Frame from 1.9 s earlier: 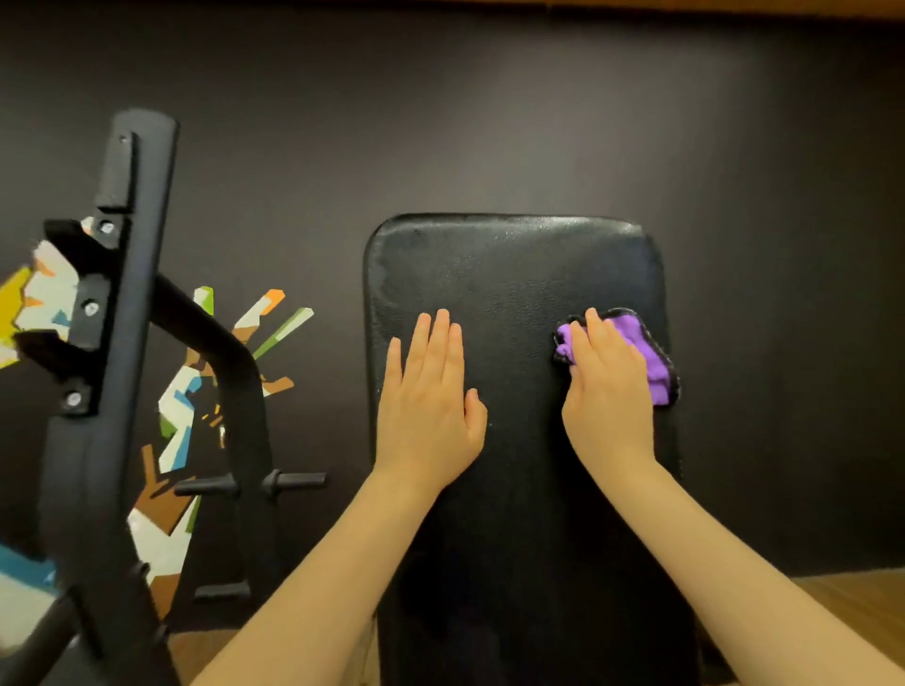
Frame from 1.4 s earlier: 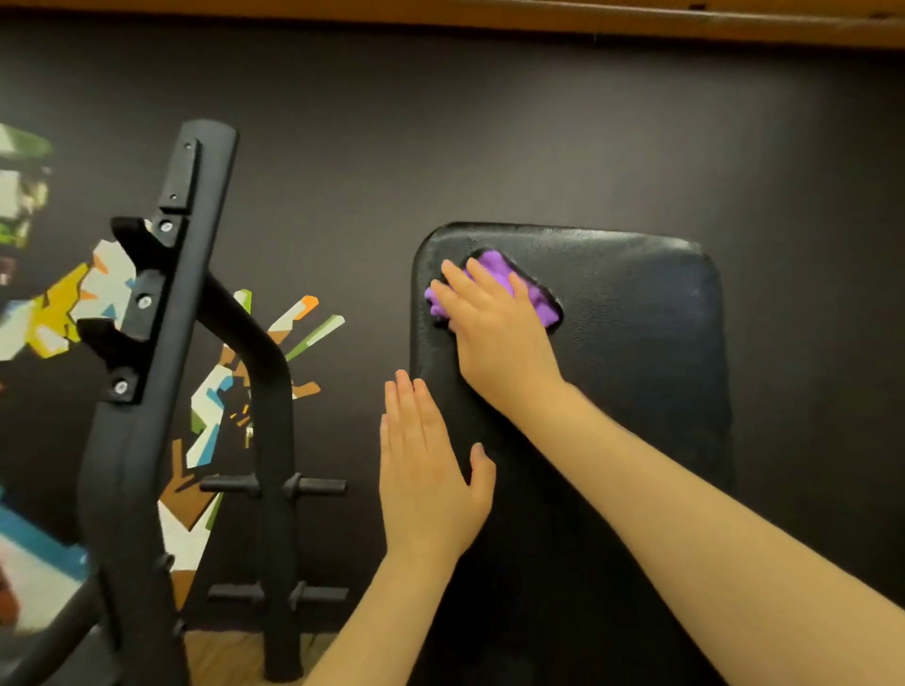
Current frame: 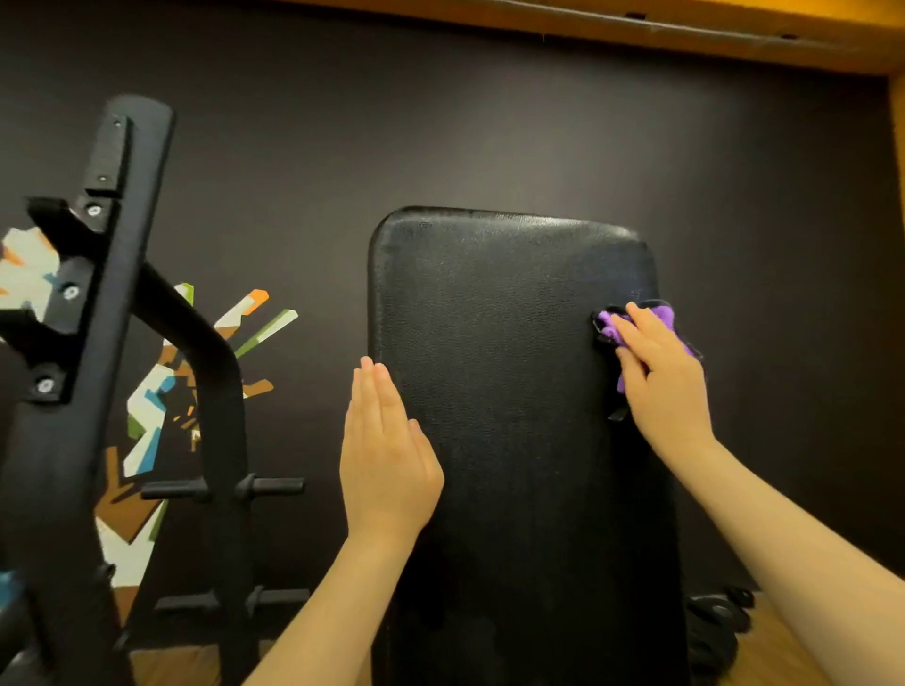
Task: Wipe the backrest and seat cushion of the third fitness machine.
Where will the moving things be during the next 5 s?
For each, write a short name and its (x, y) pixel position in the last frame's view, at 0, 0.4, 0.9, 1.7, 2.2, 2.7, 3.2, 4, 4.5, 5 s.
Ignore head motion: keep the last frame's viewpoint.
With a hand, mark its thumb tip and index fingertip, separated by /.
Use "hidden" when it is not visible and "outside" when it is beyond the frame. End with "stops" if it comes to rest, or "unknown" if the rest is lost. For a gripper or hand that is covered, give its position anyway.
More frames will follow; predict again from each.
purple cleaning cloth with dark edging: (645, 345) (644, 395) (422, 299) (428, 369) (506, 390) (548, 340) (590, 334) (595, 396) (432, 408) (572, 444)
left hand: (403, 421)/(370, 367) (408, 430)/(375, 376) (414, 465)/(366, 408) (398, 468)/(365, 411) (399, 465)/(363, 412) (402, 460)/(362, 405) (402, 463)/(364, 406) (409, 494)/(361, 433) (399, 503)/(367, 446) (403, 506)/(366, 447)
right hand: (622, 351)/(612, 317) (622, 405)/(611, 360) (401, 336)/(375, 308) (408, 407)/(382, 382) (513, 428)/(460, 405) (548, 374)/(500, 349) (580, 363)/(549, 335) (587, 415)/(551, 382) (413, 461)/(385, 422) (585, 485)/(523, 453)

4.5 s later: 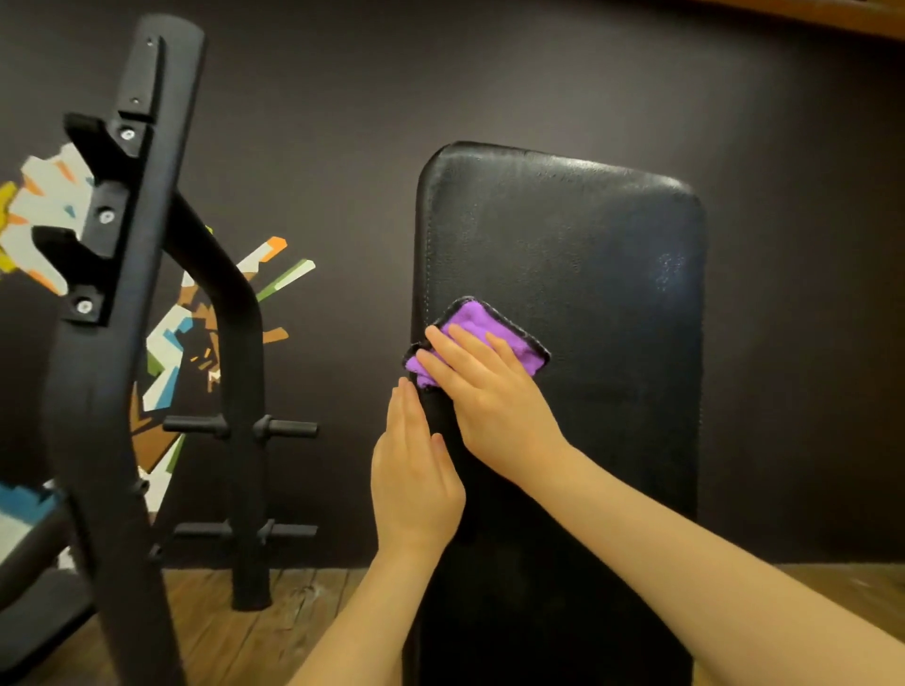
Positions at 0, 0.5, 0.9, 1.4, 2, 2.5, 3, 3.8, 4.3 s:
purple cleaning cloth with dark edging: (474, 344) (605, 389) (688, 382) (677, 429) (483, 399) (604, 428) (706, 451) (485, 461) (527, 509)
left hand: (435, 432)/(407, 377) (438, 435)/(406, 377) (436, 435)/(406, 381) (440, 451)/(404, 392) (434, 463)/(410, 406) (429, 465)/(403, 411) (428, 465)/(406, 412) (430, 547)/(403, 494) (430, 551)/(407, 492)
right hand: (453, 393)/(426, 354) (615, 428)/(556, 395) (684, 424)/(648, 376) (660, 459)/(643, 412) (451, 440)/(432, 406) (600, 461)/(554, 433) (683, 489)/(670, 439) (469, 515)/(434, 467) (543, 566)/(477, 528)

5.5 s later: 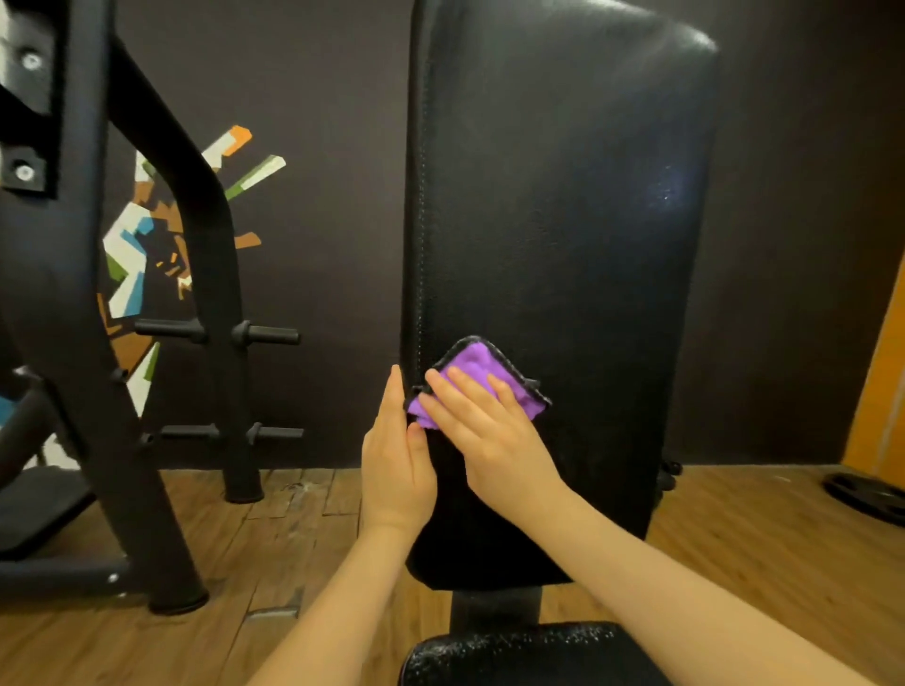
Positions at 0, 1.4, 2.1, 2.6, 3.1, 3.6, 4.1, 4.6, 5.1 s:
purple cleaning cloth with dark edging: (477, 385) (556, 397) (654, 405) (599, 423) (482, 442) (570, 457) (589, 430) (474, 488) (502, 503)
left hand: (417, 414)/(399, 369) (414, 420)/(396, 372) (413, 420)/(394, 372) (417, 441)/(392, 381) (420, 473)/(395, 408) (437, 458)/(395, 411) (425, 471)/(389, 413) (408, 480)/(395, 426) (431, 483)/(392, 430)
right hand: (465, 444)/(425, 393) (535, 427)/(515, 386) (638, 427)/(628, 385) (591, 462)/(576, 400) (464, 497)/(432, 438) (587, 518)/(527, 468) (590, 471)/(550, 431) (456, 538)/(428, 482) (514, 564)/(460, 517)

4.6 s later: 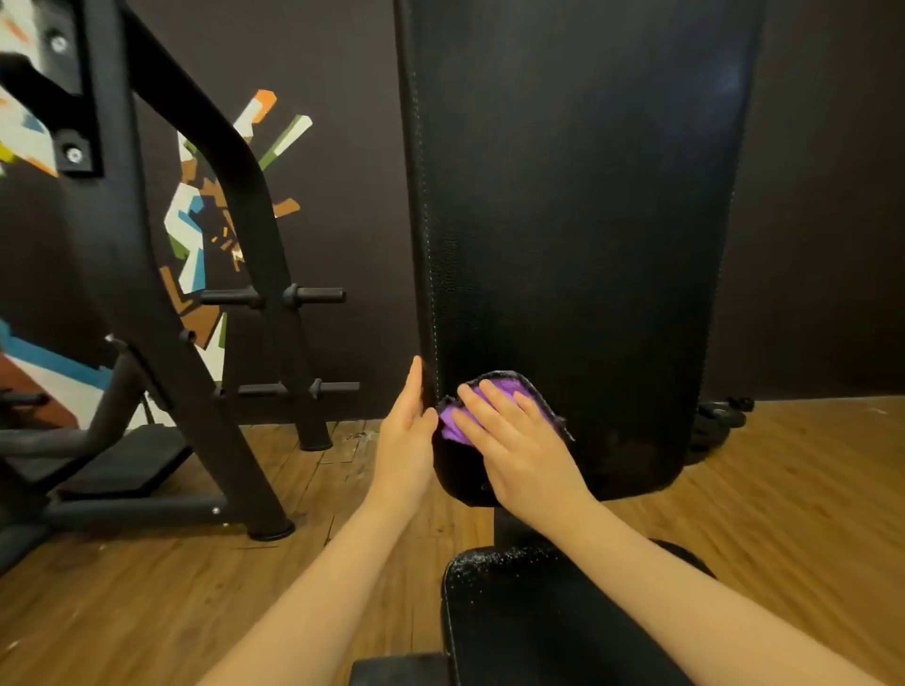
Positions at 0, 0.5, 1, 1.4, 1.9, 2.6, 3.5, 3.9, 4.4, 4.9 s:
purple cleaning cloth with dark edging: (501, 412) (532, 426) (583, 439) (617, 445) (560, 411) (495, 468) (670, 388) (647, 369) (595, 426) (571, 205)
left hand: (434, 405)/(419, 355) (456, 406)/(415, 359) (453, 413)/(417, 366) (448, 422)/(414, 367) (443, 421)/(416, 368) (441, 431)/(420, 386) (477, 451)/(419, 398) (489, 449)/(433, 387) (509, 427)/(468, 353) (502, 422)/(466, 356)
right hand: (487, 458)/(455, 407) (546, 482)/(489, 439) (582, 476)/(532, 449) (629, 484)/(572, 458) (556, 447)/(511, 424) (522, 531)/(464, 500) (658, 427)/(641, 375) (641, 411)/(612, 366) (602, 479)/(564, 423) (569, 256)/(540, 191)

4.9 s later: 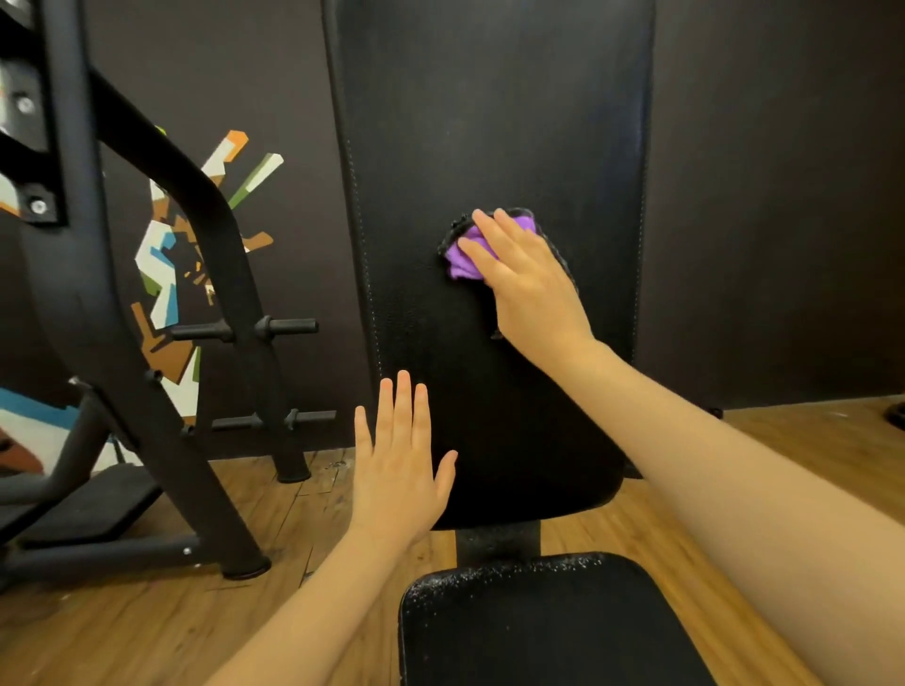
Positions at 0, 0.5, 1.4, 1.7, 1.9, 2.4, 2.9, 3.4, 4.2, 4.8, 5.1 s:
purple cleaning cloth with dark edging: (498, 249) (519, 341) (523, 87) outside outside outside outside (607, 5) (579, 4) (608, 361) (580, 195)
left hand: (448, 448)/(413, 388) (444, 444)/(417, 383) (427, 110)/(396, 79) outside outside outside outside outside outside outside outside
right hand: (501, 293)/(469, 238) (524, 378)/(484, 343) (512, 131)/(479, 90) outside outside outside outside (601, 52)/outside outside (598, 351)/(632, 364) (546, 189)/(586, 178)

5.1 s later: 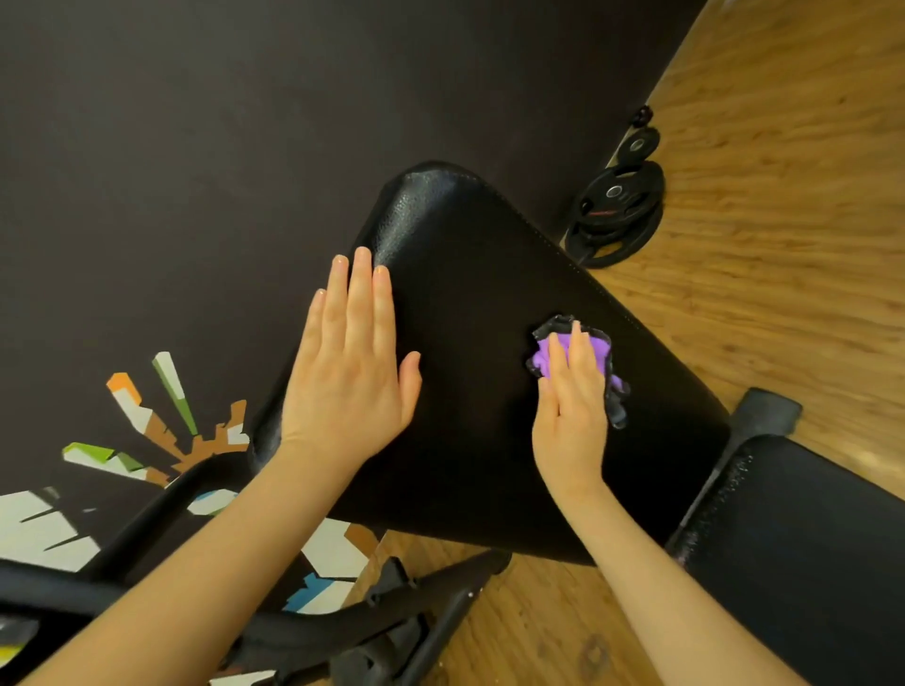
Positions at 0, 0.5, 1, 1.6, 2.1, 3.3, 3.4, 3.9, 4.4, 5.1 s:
purple cleaning cloth with dark edging: (575, 361) (668, 406) (671, 407) (673, 412) (686, 414) (583, 365) (603, 375) (702, 445) (708, 434) (364, 321)
left hand: (410, 340)/(367, 260) (410, 338)/(370, 259) (413, 339)/(366, 258) (537, 382)/(493, 337) (553, 401)/(500, 365) (495, 437)/(430, 426) (526, 450)/(466, 439) (604, 481)/(568, 471) (604, 485)/(560, 468) (507, 475)/(443, 451)
right hand: (546, 378)/(560, 336) (658, 414)/(675, 378) (664, 420)/(673, 378) (686, 449)/(657, 411) (709, 419)/(671, 423) (595, 379)/(556, 374) (611, 386)/(582, 392) (727, 455)/(680, 462) (767, 452)/(710, 463) (414, 317)/(328, 327)

